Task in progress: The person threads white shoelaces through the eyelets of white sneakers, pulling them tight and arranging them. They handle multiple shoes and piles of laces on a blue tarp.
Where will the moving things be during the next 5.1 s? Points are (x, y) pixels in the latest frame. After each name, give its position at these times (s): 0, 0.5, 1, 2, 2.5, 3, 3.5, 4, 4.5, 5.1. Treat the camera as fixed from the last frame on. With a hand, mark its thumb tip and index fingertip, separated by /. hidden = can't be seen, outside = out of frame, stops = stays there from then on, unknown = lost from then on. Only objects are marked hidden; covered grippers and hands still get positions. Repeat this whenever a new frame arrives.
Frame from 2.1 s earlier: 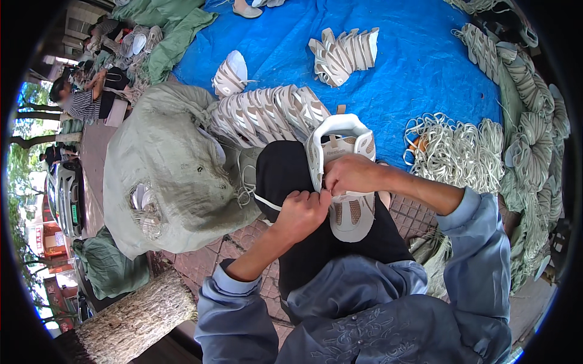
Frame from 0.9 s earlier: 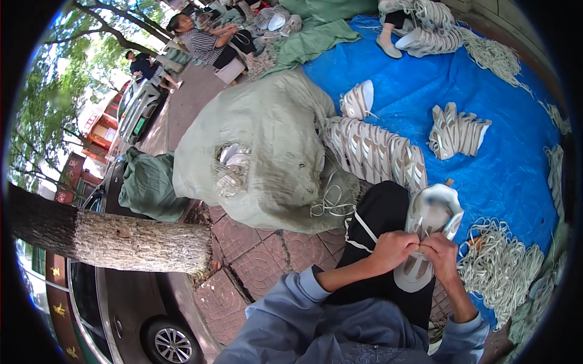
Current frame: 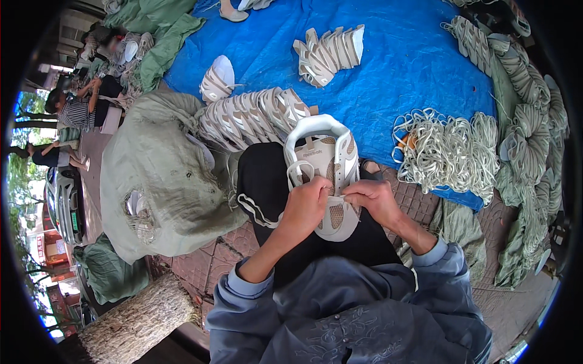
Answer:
white flat shoelace: (332, 199) (334, 201) (341, 197) (339, 191) (338, 192) (343, 193) (343, 192) (338, 192) (341, 191) (329, 176)
left hand: (325, 188)/(328, 187) (332, 190)/(331, 190) (343, 185)/(345, 187) (339, 185)/(338, 186) (333, 188)/(332, 183) (344, 182)/(338, 182) (343, 187)/(337, 186) (336, 188)/(335, 187) (342, 185)/(339, 191) (296, 148)/(303, 150)
right hand: (349, 200)/(345, 195) (345, 201)/(352, 198) (348, 197)/(351, 196) (354, 194)/(357, 192) (354, 190)/(355, 187) (358, 187)/(357, 185) (358, 191)/(363, 189) (356, 193)/(360, 188) (356, 191)/(359, 187) (353, 188)/(355, 179)

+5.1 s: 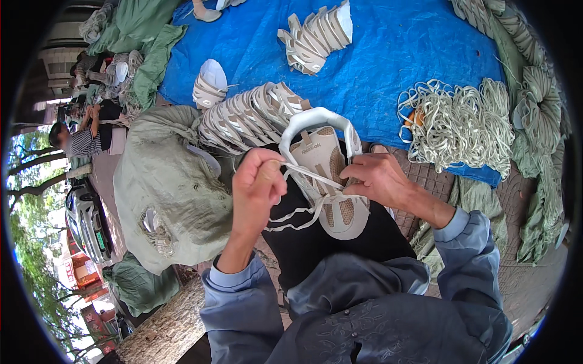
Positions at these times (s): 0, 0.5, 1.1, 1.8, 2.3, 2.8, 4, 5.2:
white and beige sneaker upper: (331, 175) (326, 176) (327, 175) (324, 177) (322, 179) (321, 179) (322, 175) (319, 179)
white flat shoelace: (319, 185) (307, 188) (311, 197) (314, 194) (218, 157) (224, 137) (328, 130) (302, 107)
left hand: (280, 160)/(288, 161) (290, 150)/(299, 148) (287, 149)/(296, 137) (300, 163)/(314, 152) (55, 94)/(71, 72) unknown
right hand: (351, 189)/(353, 178) (309, 181)/(306, 175) (303, 182)/(301, 179) (309, 181)/(303, 179) (310, 205)/(295, 181) (306, 180)/(297, 178) (287, 29)/(306, 38) (223, 27)/(237, 34)

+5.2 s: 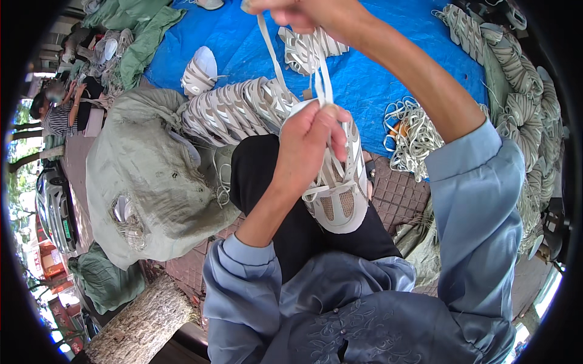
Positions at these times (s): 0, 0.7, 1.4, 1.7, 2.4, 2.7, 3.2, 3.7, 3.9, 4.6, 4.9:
white and beige sneaker upper: (332, 168) (326, 172) (327, 171) (326, 171) (326, 169) (323, 169) (321, 160) (318, 168) stops
white flat shoelace: (323, 96) (315, 166) (323, 170) (324, 171) (321, 167) (320, 148) (321, 153) (319, 139) (316, 134) (319, 111) (323, 175)
left hand: (334, 114)/(340, 111) (299, 101)/(314, 108) (303, 100)/(316, 109) (296, 100)/(310, 106) (293, 92)/(307, 101) (309, 84)/(319, 95) (369, 219)/(367, 198) (335, 215)/(341, 203) (305, 148)/(317, 136) (242, 106)/(250, 110) (110, 170)/(114, 169)
right hand: (265, 1)/(274, 12) (344, 181)/(343, 180) (360, 181)/(359, 178) (357, 169)/(360, 171) (357, 168)/(360, 156) (314, 141)/(301, 134) (306, 125)/(301, 131) (290, 77)/(291, 85) (277, 77)/(277, 85) outside (430, 24)/(425, 24)

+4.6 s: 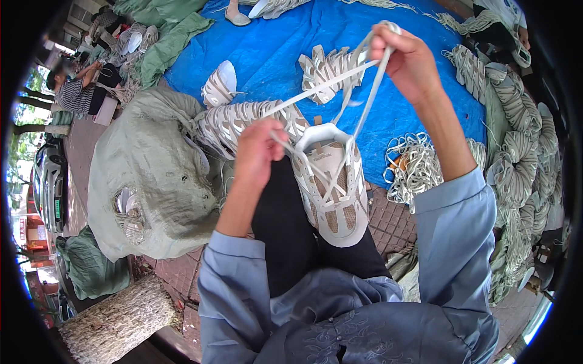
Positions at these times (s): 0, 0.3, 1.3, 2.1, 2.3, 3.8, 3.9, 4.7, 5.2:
white flat shoelace: (337, 136) (331, 194) (335, 188) (318, 204) (320, 205) (317, 215) (315, 216) (315, 218) (335, 211)
left hand: (269, 123)/(276, 127) (126, 156)/(130, 157) (91, 212)/(99, 219) (310, 201)/(309, 201) (311, 203)/(311, 202) (308, 215)/(315, 199) (308, 210)/(315, 197) (308, 208)/(306, 209) (328, 194)/(326, 192)
right hand: (384, 34)/(370, 33) (439, 68)/(434, 67) unknown

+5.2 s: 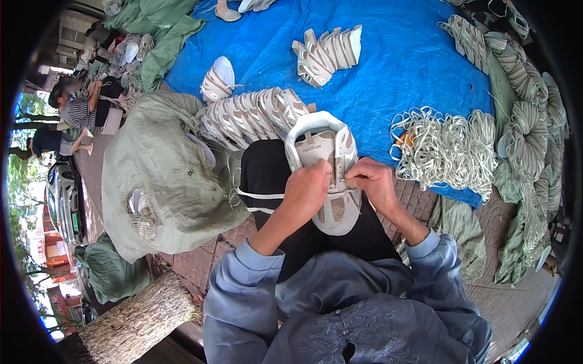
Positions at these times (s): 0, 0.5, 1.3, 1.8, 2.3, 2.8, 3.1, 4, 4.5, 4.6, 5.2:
white flat shoelace: (335, 190) (340, 190) (341, 186) (308, 192) (320, 175) (326, 177) (319, 180) (339, 167) (339, 162) stops
left hand: (326, 173)/(324, 172) (335, 176)/(337, 176) (322, 174)/(323, 170) (299, 122)/(304, 117) (178, 136)/(176, 135) (301, 198)/(303, 192) (286, 184)/(288, 181) (304, 185)/(305, 176) (310, 184)/(311, 179) (310, 183)/(311, 178) (311, 182)/(318, 173)
right hand: (347, 182)/(348, 178) (347, 184)/(347, 182) (350, 180)/(351, 169) (310, 185)/(316, 178) (409, 60)/(410, 62) (346, 159)/(342, 158) (345, 158)/(344, 161) (436, 84)/(434, 81) (432, 73)/(430, 72) (434, 74)/(433, 72) (441, 51)/(442, 52)

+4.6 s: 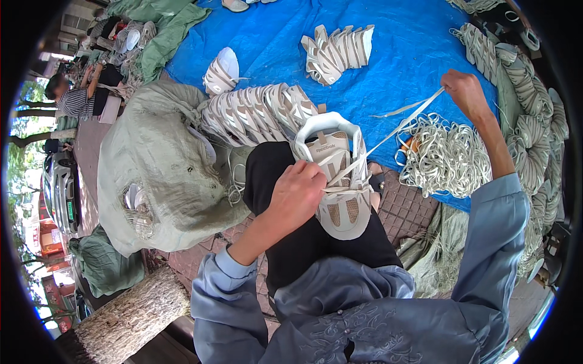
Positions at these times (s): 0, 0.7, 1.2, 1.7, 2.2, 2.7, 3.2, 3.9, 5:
white flat shoelace: (349, 168) (351, 168) (343, 188) (341, 179) (330, 180) (336, 180) (320, 179) (349, 186) (340, 187)
left hand: (318, 190)/(320, 186) (319, 189)/(327, 181) (331, 160)/(336, 152) (322, 150)/(321, 146) (297, 138)/(303, 137) (282, 142)/(285, 141) (177, 156)/(178, 153) (348, 195)/(349, 193) (313, 185)/(316, 178)
right hand: (449, 85)/(448, 83) (456, 61)/(457, 62) (362, 199)/(364, 194) (361, 182)/(357, 177) (356, 184)/(351, 179) (365, 199)/(367, 197) (367, 206)/(368, 207) (359, 202)/(364, 196) (370, 200)/(374, 194)

